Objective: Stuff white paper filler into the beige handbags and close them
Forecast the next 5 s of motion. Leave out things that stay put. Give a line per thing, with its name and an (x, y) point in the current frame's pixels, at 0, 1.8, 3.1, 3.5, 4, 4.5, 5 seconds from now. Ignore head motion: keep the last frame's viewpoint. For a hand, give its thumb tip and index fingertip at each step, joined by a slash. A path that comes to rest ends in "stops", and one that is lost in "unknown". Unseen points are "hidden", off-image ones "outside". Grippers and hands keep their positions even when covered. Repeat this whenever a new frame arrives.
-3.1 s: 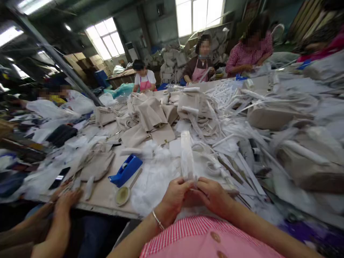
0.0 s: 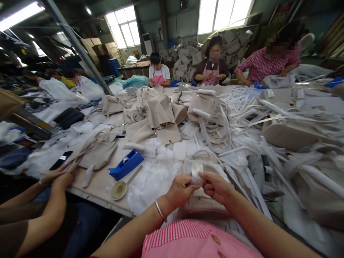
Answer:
beige handbag with gold clasp: (203, 188) (208, 184) (209, 182) (208, 186) (208, 183) (213, 182) (210, 189)
left hand: (199, 188)/(192, 190) (198, 178)/(198, 181) (200, 179)/(198, 185) (200, 181)/(200, 184) (201, 178)/(200, 183) (200, 171)/(196, 181) (199, 177)/(193, 185)
right hand: (200, 172)/(204, 180) (198, 175)/(199, 179) (197, 162)/(203, 169) (197, 165)/(202, 172) (197, 164)/(201, 172) (236, 170)/(233, 171) (244, 185)/(243, 187)

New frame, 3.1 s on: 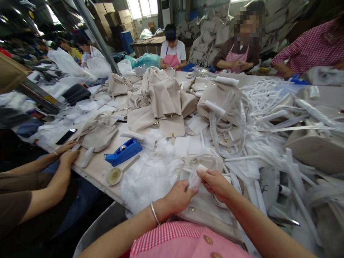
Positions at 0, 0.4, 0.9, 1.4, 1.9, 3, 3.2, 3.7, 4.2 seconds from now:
beige handbag with gold clasp: (207, 197) (205, 201) (205, 199) (212, 198) (207, 206) (199, 208) stops
left hand: (197, 191)/(193, 197) (196, 193)/(196, 196) (198, 191)/(196, 194) (198, 183)/(192, 192) (196, 190)/(187, 196) (185, 196)/(182, 200) (185, 196)/(181, 199) (183, 194)/(181, 197) (184, 195)/(179, 200)
right hand: (198, 171)/(203, 179) (197, 171)/(202, 181) (197, 173)/(200, 182) (245, 188)/(240, 187) (249, 202)/(247, 204) (231, 194)/(230, 192) (229, 191)/(230, 189) (229, 187)/(227, 184) unknown

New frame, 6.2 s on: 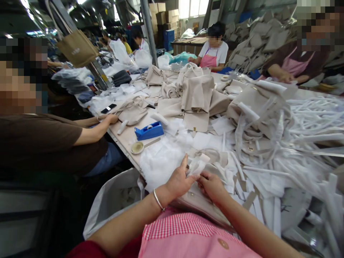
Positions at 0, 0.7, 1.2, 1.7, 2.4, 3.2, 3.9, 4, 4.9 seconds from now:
beige handbag with gold clasp: (204, 186) (203, 182) (206, 182) (208, 185) (208, 185) (209, 189) (207, 191) stops
brown cardboard strip: (200, 181) (201, 194) (206, 197) (205, 191) hidden hidden hidden hidden hidden
left hand: (198, 175)/(186, 154) (200, 182)/(183, 156) (199, 182)/(193, 171) (199, 181)/(196, 176) (198, 179)/(192, 182) (195, 184)/(193, 186) (200, 186)/(197, 190) stops
right hand: (195, 176)/(196, 181) (192, 171)/(191, 170) (198, 173)/(198, 172) (201, 186)/(201, 190) (196, 179)/(194, 181) (193, 176)/(195, 182) (195, 174)/(193, 177) (194, 174)/(194, 179) (197, 180)/(198, 183)

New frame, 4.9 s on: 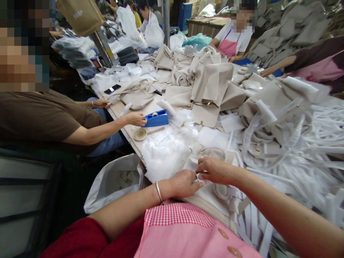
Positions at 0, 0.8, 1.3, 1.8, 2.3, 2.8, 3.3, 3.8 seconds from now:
beige handbag with gold clasp: (212, 190) (210, 189) (209, 183) (217, 186) (217, 189) (217, 188) (219, 189) (213, 186)
piece of clear tape: hidden hidden hidden hidden (339, 247) (322, 252) (259, 211) (207, 177)
left hand: (204, 184)/(198, 188) (203, 187)/(196, 190) (201, 186)/(197, 188) (202, 177)/(199, 182) (208, 175)/(203, 174) (209, 174)/(203, 173) (207, 176)/(204, 178) (203, 180)/(202, 185)
right hand: (201, 176)/(201, 179) (200, 180)/(204, 186) (204, 188)/(198, 184) (243, 191)/(243, 179) (322, 251)/(312, 247) outside unknown

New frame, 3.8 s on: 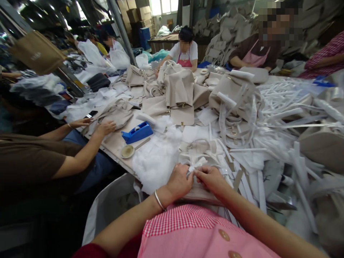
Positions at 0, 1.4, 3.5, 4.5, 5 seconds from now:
beige handbag with gold clasp: (200, 176) (199, 176) (197, 159) (198, 171) (200, 159)
left hand: (192, 174)/(191, 179) (191, 170)/(192, 177) (242, 202)/(243, 199) (180, 167)/(174, 160) (184, 165)/(179, 149)
right hand: (194, 170)/(198, 179) (193, 172)/(194, 176) (234, 168)/(221, 173) (187, 143)/(189, 138) unknown

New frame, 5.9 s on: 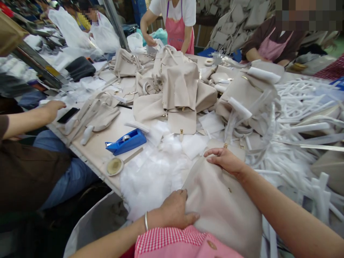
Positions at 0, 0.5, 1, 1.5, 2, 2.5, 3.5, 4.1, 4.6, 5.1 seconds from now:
beige handbag with gold clasp: (225, 204) (225, 207) (223, 202) (219, 198) (208, 196) (205, 194) (211, 197) (213, 186) (212, 188) (214, 185)
left hand: (198, 218)/(192, 198) (188, 208)/(188, 212) (196, 202)/(191, 194) (197, 180)/(196, 183) (193, 181)/(189, 185) (198, 162)/(192, 164) (221, 201)/(223, 184) (216, 192)/(223, 181) stops
right hand: (206, 159)/(203, 157) (211, 173)/(202, 163) (205, 160)/(212, 162) (253, 181)/(258, 176) (233, 208)/(226, 207) (228, 198)/(226, 201) (222, 185)/(223, 174) outside outside outside

